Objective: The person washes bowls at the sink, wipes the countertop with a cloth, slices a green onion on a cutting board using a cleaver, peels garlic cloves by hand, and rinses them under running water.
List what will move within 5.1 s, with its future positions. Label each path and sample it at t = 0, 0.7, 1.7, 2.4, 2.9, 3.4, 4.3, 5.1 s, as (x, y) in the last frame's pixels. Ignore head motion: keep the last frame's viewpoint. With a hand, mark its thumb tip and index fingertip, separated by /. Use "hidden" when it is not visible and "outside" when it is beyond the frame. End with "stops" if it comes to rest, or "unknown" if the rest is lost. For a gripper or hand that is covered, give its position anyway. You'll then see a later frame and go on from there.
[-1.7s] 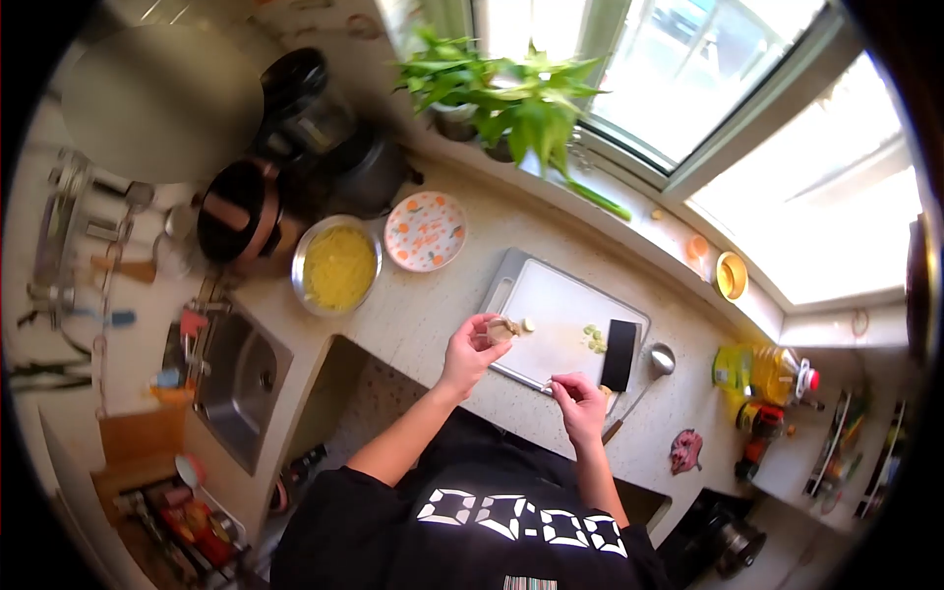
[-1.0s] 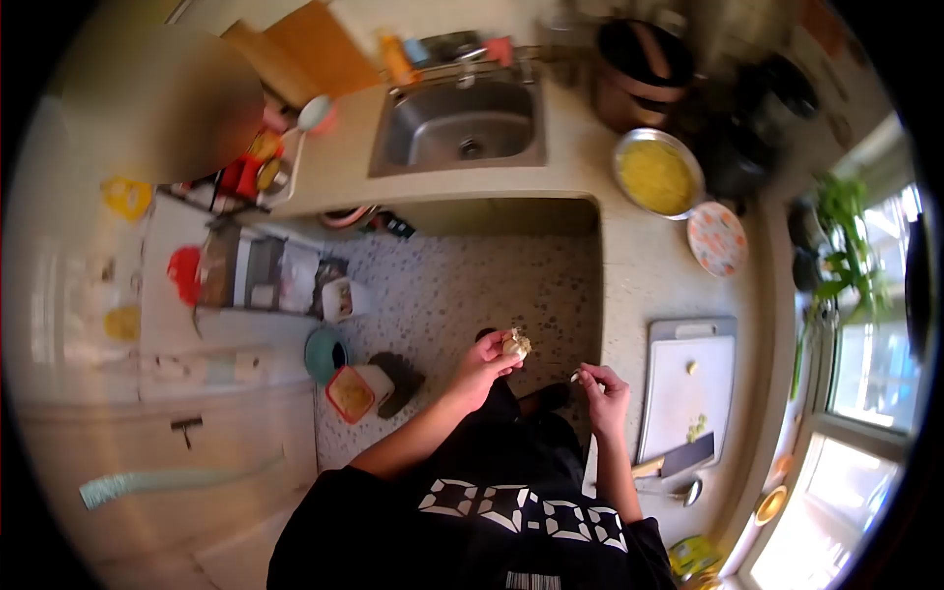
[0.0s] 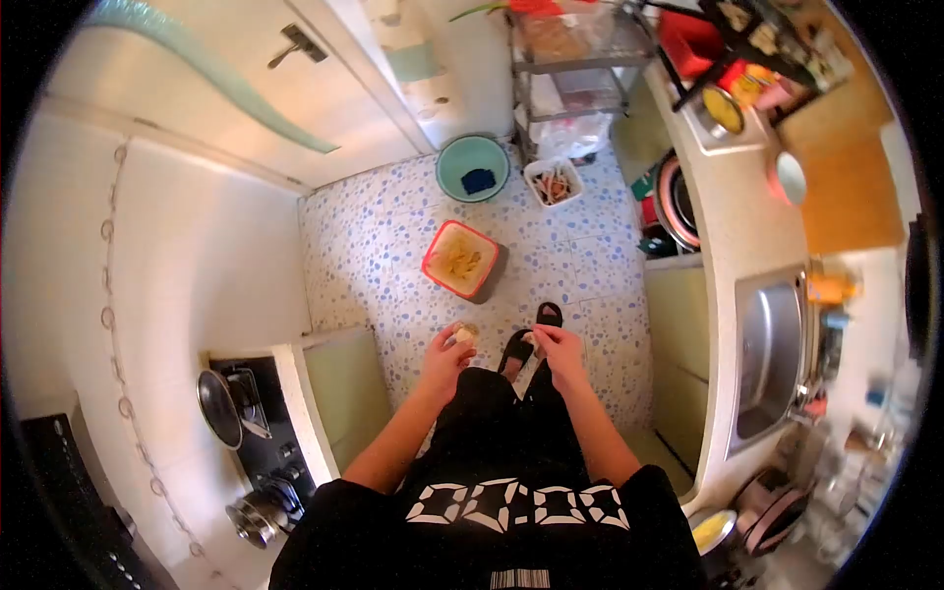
red-rimmed trash bin: (460, 258) (459, 255) (465, 265) (432, 231) (397, 234) stops
partial garlic bulb: (465, 336) (423, 316) (397, 297) (395, 259) (393, 241) (396, 246) (370, 240) (377, 231)
left hand: (468, 341)/(460, 324) (424, 320)/(418, 313) (396, 300)/(394, 294) (398, 266)/(392, 249) (393, 254)/(395, 227) (389, 261)/(394, 232) (371, 256)/(366, 221) (367, 252)/(368, 227)
right hand: (537, 330)/(533, 328) (475, 268)/(474, 272) (471, 281)/(479, 275) (443, 256)/(446, 250) (405, 249)/(411, 237) (423, 235)/(421, 238) (386, 246)/(388, 217) (377, 250)/(389, 229)

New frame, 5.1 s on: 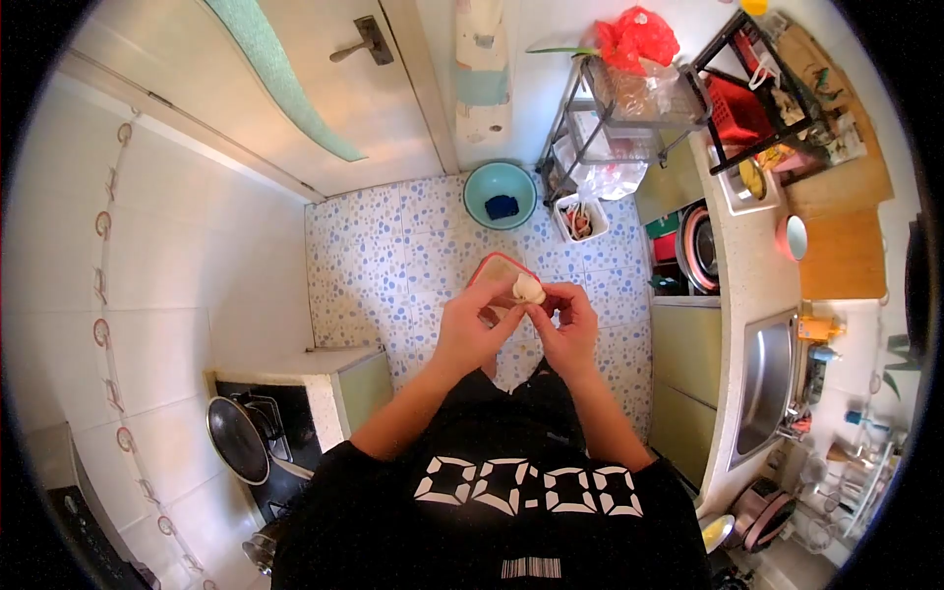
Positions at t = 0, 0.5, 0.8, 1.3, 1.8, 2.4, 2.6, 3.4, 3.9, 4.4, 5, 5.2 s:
partial garlic bulb: (527, 289) (526, 293) (523, 302) (523, 304) (524, 304) (532, 292) (537, 291) (524, 296) (525, 299) (545, 304) (565, 318) (558, 316)
left hand: (516, 310)/(512, 282) (512, 294)/(528, 294) (510, 294)/(525, 289) (507, 291)/(525, 292) (504, 290)/(527, 283) (513, 306)/(530, 269) (508, 300)/(525, 269) (518, 300)/(527, 300) (517, 299)/(524, 309) (497, 288)/(506, 296) (498, 295)/(500, 299) (505, 295)/(507, 295)
right hand: (526, 308)/(542, 289) (523, 313)/(542, 291) (520, 317)/(534, 292) (519, 325)/(528, 287) (518, 318)/(522, 292) (545, 288)/(531, 281) (555, 282)/(535, 284) (529, 294)/(523, 306) (529, 293)/(523, 309) (559, 283)/(538, 307) (574, 311)/(559, 314) (558, 316)/(550, 312)

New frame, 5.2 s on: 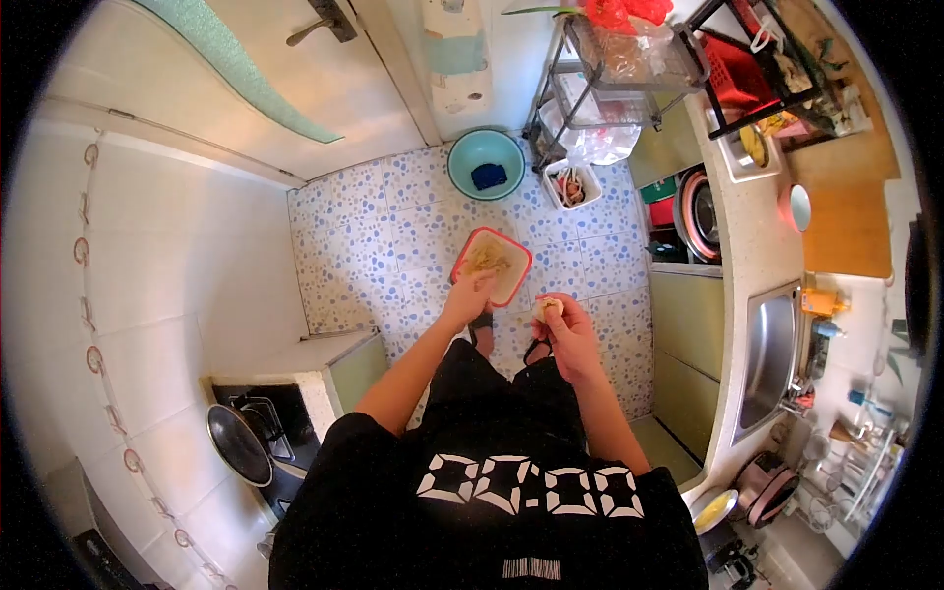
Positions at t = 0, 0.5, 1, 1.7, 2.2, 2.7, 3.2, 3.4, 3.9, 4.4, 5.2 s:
partial garlic bulb: (549, 307) (537, 307) (514, 317) (475, 301) (534, 307) (708, 397) (746, 492) (742, 519) (719, 560) outside outside
garlic clove: hidden hidden hidden (550, 324) (618, 371) (671, 409) (713, 487) (708, 510) (695, 551) hidden hidden
left hand: (492, 279)/(495, 279) (520, 304)/(520, 307) (511, 311)/(515, 302) (463, 278)/(501, 267) (502, 279)/(541, 275) (672, 352)/(691, 359) (738, 459)/(736, 459) (738, 489)/(730, 493) (724, 529)/(709, 537) (701, 546)/(688, 552) (683, 554)/(673, 555)
right hand: (549, 307)/(540, 302) (539, 305)/(539, 300) (528, 304)/(523, 301) (521, 322)/(531, 306) (515, 344)/(534, 317) (656, 396)/(675, 383) (715, 474)/(732, 468) (714, 501)/(729, 498) (707, 542)/(707, 543) outside outside

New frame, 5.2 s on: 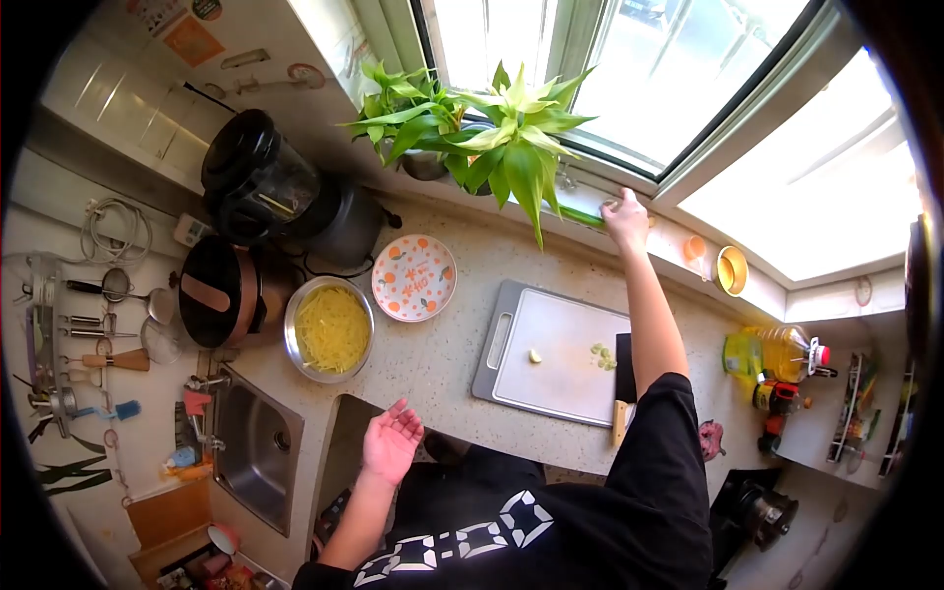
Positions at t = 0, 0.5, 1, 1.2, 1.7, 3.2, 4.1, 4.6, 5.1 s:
partial garlic bulb: (618, 202) (592, 228) hidden hidden hidden hidden hidden hidden hidden
garlic clove: hidden (523, 322) (294, 506) (273, 531) (265, 550) (233, 533) (242, 469) (240, 463) (239, 456)
left hand: (384, 413)/(403, 402) (371, 434)/(390, 419) (286, 516)/(300, 505) (269, 531)/(283, 529) (259, 542)/(276, 548) (225, 528)/(233, 530) (233, 461)/(231, 455) (229, 440)/(227, 436) (224, 451)/(227, 442)
right hand: (608, 204)/(621, 194) (513, 327)/(522, 308) (298, 513)/(293, 498) (281, 544)/(263, 527) (269, 558)/(249, 544) (223, 505)/(225, 512) (222, 409)/(213, 391) (227, 405)/(219, 389) (230, 432)/(231, 436)

